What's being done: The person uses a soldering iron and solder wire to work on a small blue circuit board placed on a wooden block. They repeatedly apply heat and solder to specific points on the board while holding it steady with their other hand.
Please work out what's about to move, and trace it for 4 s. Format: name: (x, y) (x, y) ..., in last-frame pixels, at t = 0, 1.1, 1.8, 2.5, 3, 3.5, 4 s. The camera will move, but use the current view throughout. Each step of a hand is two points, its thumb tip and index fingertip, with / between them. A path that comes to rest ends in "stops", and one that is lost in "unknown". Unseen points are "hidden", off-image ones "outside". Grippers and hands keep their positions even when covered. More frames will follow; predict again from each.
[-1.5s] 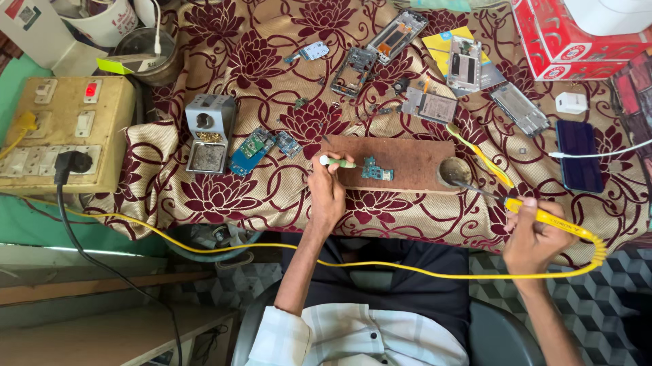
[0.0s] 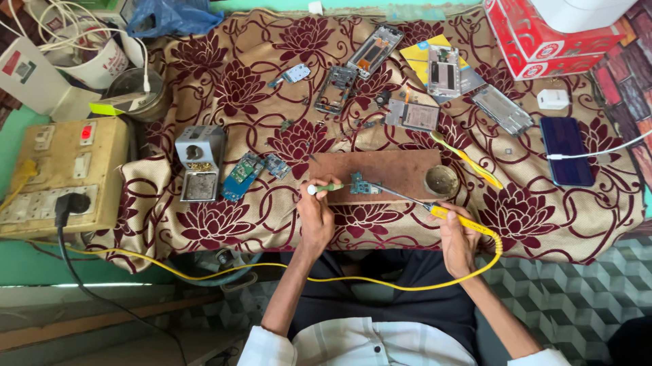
yellow soldering iron: (448, 215) (449, 222) (442, 205) (437, 178) (435, 180) (433, 179) (424, 174)
right hand: (453, 215)/(444, 205) (451, 218)/(446, 210) (433, 196)/(439, 201) (424, 174)/(431, 188) (426, 168)/(438, 186) (423, 174)/(429, 187) (411, 169)/(419, 180)

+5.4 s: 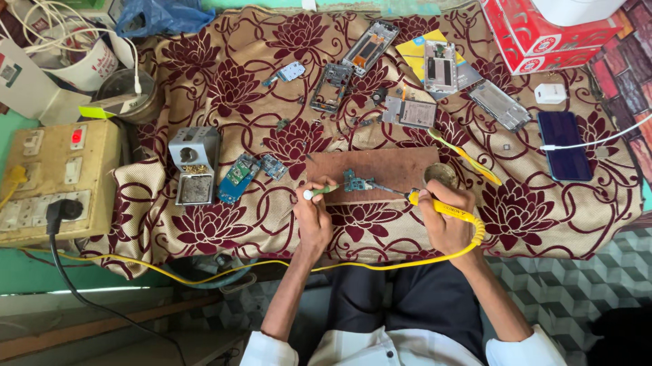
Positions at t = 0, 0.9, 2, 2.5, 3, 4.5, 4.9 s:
yellow soldering iron: (433, 204) (517, 213) (498, 198) (506, 197) (446, 212) (438, 225) (436, 207)
right hand: (422, 193)/(432, 207) (523, 208)/(524, 212) (498, 190)/(502, 195) (514, 191)/(509, 192) (447, 214)/(444, 202) (440, 218)/(436, 212) (434, 200)/(433, 194)

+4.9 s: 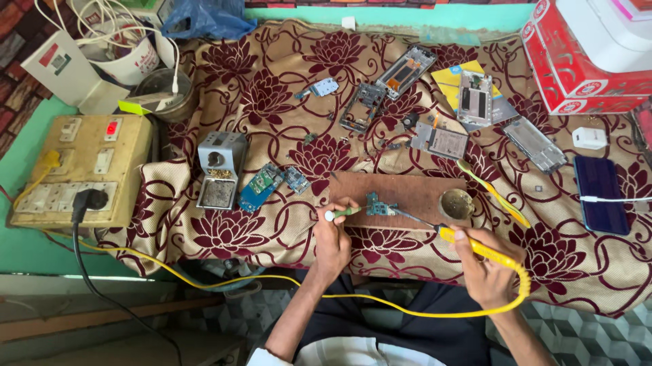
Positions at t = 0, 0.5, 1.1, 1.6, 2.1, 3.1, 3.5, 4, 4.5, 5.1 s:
yellow soldering iron: (461, 240) (451, 196) (442, 196) (478, 222) (482, 244) (465, 251) (463, 243) (454, 220) (451, 201) (466, 217)
right hand: (460, 233)/(459, 226) (443, 188)/(444, 202) (424, 188)/(439, 199) (486, 211)/(478, 218) (497, 245)/(476, 236) (472, 244)/(462, 240) (464, 236)/(459, 236) (451, 209)/(455, 222) (447, 190)/(455, 209) (470, 208)/(463, 218)

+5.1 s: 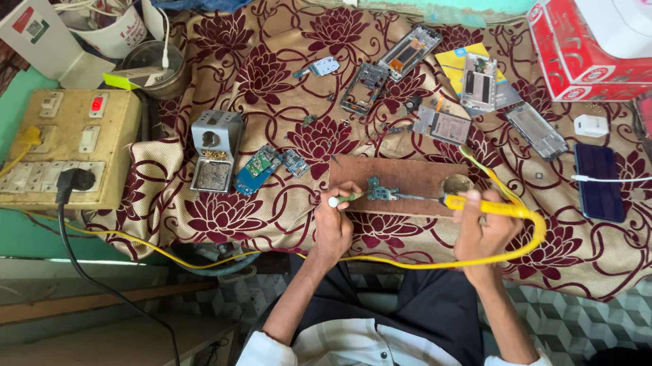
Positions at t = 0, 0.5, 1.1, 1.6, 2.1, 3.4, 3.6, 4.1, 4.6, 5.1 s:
yellow soldering iron: (471, 204) (560, 221) (533, 226) (471, 233) (468, 231) (465, 225) (464, 214) (476, 226) (456, 232) (452, 232)
left hand: (338, 209)/(345, 194) (338, 206)/(346, 192) (336, 203)/(344, 193) (332, 208)/(339, 193) (338, 204)/(342, 197) (336, 210)/(343, 193) (337, 208)/(343, 193) (336, 201)/(342, 191) stops
right hand: (476, 195)/(467, 205) (582, 212)/(561, 230) (548, 217)/(537, 233) (483, 237)/(470, 224) (480, 231)/(470, 223) (469, 221)/(465, 221) (461, 204)/(461, 213) (482, 216)/(473, 222) (467, 232)/(454, 223) (461, 230)/(448, 220)

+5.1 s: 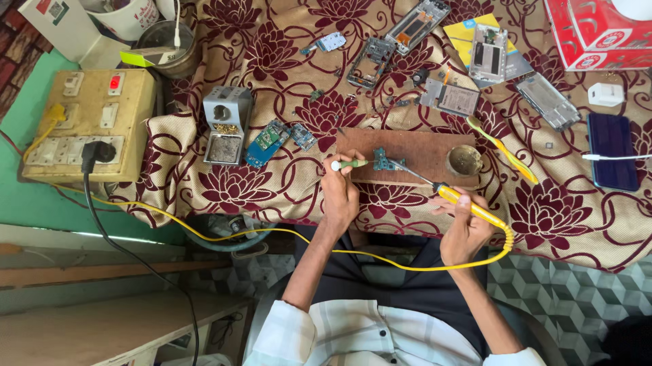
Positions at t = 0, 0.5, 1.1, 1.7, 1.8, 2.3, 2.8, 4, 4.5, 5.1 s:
yellow soldering iron: (456, 198) (449, 192) (449, 186) (449, 161) (450, 162) (433, 138) (444, 144) (539, 188) (541, 199) (496, 206)
right hand: (465, 196)/(453, 188) (455, 192)/(448, 183) (450, 183)/(446, 180) (446, 155)/(442, 164) (447, 154)/(443, 163) (423, 130)/(431, 144) (440, 133)/(437, 144) (545, 179)/(535, 187) (540, 207)/(549, 196) (499, 208)/(493, 198)

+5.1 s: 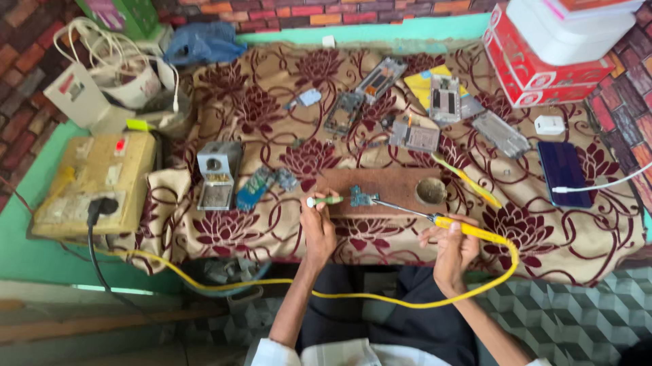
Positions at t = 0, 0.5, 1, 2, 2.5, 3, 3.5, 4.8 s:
yellow soldering iron: (453, 226) (448, 219) (441, 224) (435, 231) (437, 223) (434, 225) (437, 224) (428, 234)
right hand: (456, 227)/(450, 218) (450, 218)/(441, 211) (444, 223)/(437, 215) (433, 228)/(432, 221) (440, 223)/(435, 215) (436, 223)/(430, 217) (439, 222)/(432, 218) (427, 232)/(426, 225)

